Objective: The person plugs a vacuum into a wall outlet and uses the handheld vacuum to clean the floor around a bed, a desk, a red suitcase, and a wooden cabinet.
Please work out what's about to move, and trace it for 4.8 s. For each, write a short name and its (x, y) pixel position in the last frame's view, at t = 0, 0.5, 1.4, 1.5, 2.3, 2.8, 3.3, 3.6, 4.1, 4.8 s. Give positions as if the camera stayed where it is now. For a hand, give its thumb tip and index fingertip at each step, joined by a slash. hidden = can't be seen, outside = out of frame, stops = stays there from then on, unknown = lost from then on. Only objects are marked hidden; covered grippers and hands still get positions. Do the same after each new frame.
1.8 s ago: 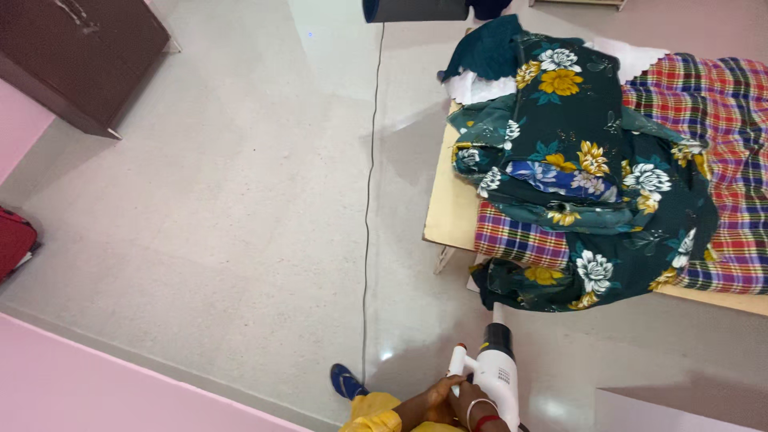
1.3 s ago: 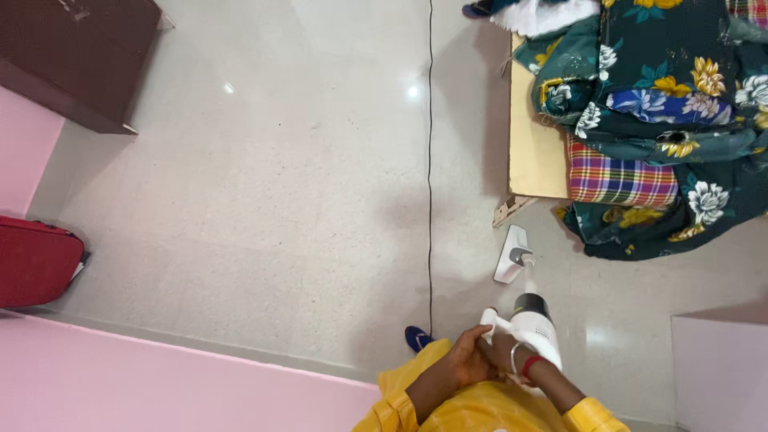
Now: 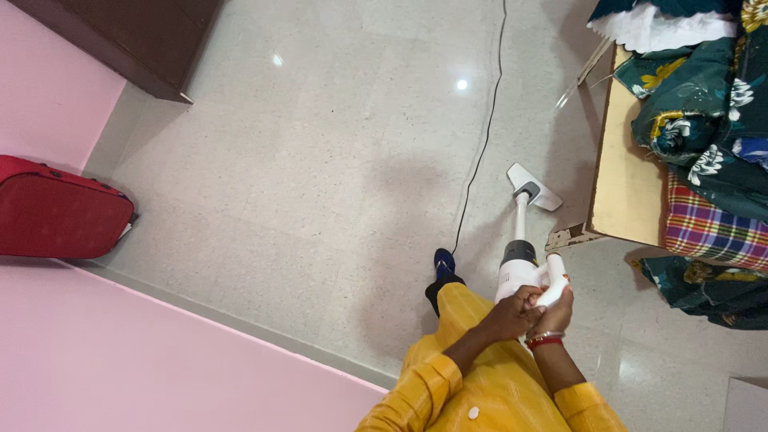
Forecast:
white corded stick vacuum: (520, 259) (505, 185) (357, 180) (342, 178) (270, 155) (350, 122) (419, 137) (418, 171) (359, 221) (241, 244)
left hand: (542, 307)/(534, 290) (476, 199)/(473, 217) (371, 206)/(369, 219) (358, 197)/(357, 212) (270, 177)/(288, 182) (340, 146)/(355, 158) (405, 156)/(417, 175) (395, 187)/(397, 195) (327, 221)/(327, 233) (210, 226)/(224, 230)
right hand: (567, 283)/(540, 283) (461, 207)/(471, 213) (362, 222)/(365, 220) (350, 222)/(349, 214) (265, 188)/(279, 188) (316, 143)/(333, 155) (379, 137)/(390, 157) (378, 173)/(379, 190) (315, 202)/(312, 213) (221, 213)/(225, 219)

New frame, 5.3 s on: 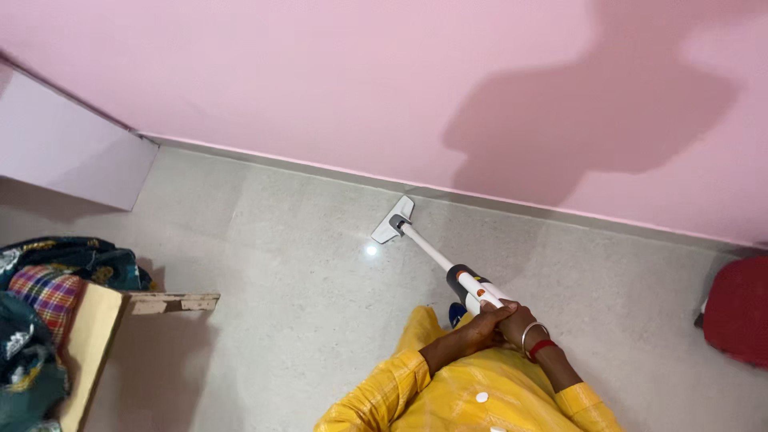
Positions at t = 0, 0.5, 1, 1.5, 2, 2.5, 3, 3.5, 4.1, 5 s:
white corded stick vacuum: (464, 281) (479, 323) (510, 349) (544, 320) (641, 329) (700, 310) (737, 269) (726, 291) (767, 364) outside
left hand: (512, 305)/(515, 317) (505, 374)/(505, 373) (529, 411)/(521, 414) (564, 392)/(550, 379) (659, 402)/(636, 389) (695, 372)/(667, 358) (714, 315)/(688, 306) (717, 355)/(689, 346) (734, 369)/(708, 365) outside
right hand: (483, 303)/(482, 308) (484, 356)/(484, 369) (515, 381)/(505, 389) (571, 371)/(543, 362) (670, 385)/(630, 370) (711, 356)/(670, 340) (726, 302)/(687, 285) (730, 349)/(685, 326) (728, 358)/(719, 355) outside

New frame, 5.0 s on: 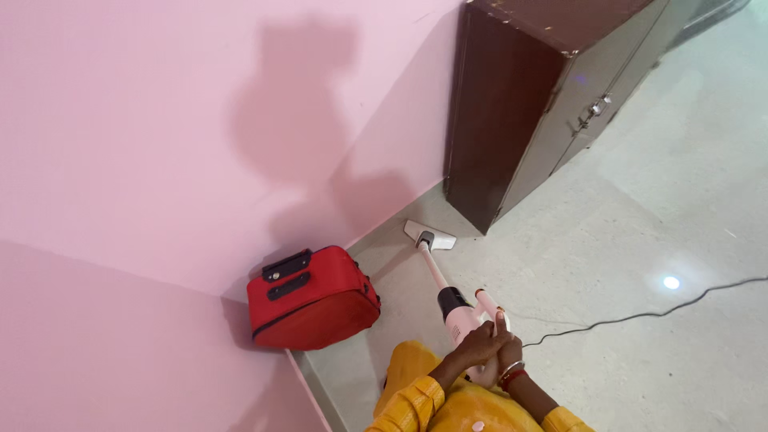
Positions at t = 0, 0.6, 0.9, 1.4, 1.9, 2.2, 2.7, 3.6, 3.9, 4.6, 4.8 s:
white corded stick vacuum: (455, 306) (469, 325) (482, 363) (521, 430) (585, 424) (629, 417) (603, 338) (695, 284) outside outside outside
left hand: (510, 335)/(496, 334) (519, 360)/(505, 381) (525, 430)/outside outside outside (589, 416)/(575, 419) (579, 362)/(564, 366) (766, 358)/(719, 344) outside/(760, 375) outside outside
right hand: (503, 314)/(485, 330) (518, 363)/(493, 354) (532, 420)/(512, 406) outside outside (572, 395)/(563, 418) (566, 356)/(558, 375) (713, 351)/(695, 342) (755, 385)/(718, 370) outside outside

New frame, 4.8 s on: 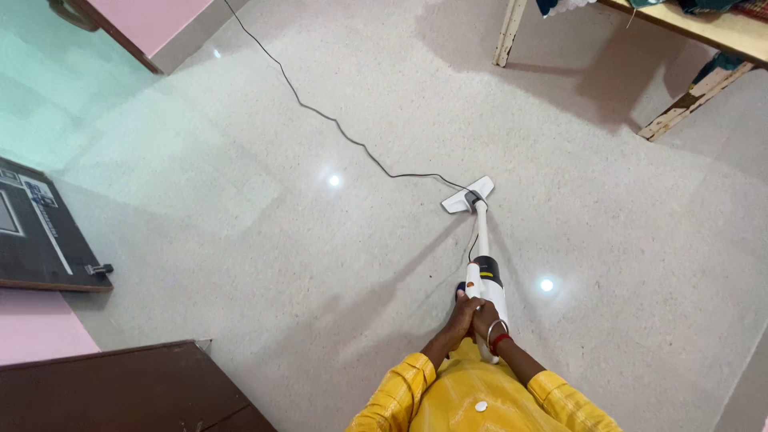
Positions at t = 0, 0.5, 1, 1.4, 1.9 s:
white corded stick vacuum: (486, 274) (482, 195) (424, 175) (429, 127) (473, 127)
left hand: (481, 299)/(481, 299) (453, 230)/(467, 233) (434, 189)/(432, 191) (426, 152)/(430, 155) (474, 145)/(479, 160)
right hand: (467, 297)/(465, 310) (447, 233)/(464, 247) (439, 208)/(444, 203) (423, 152)/(431, 156) (462, 143)/(464, 161)

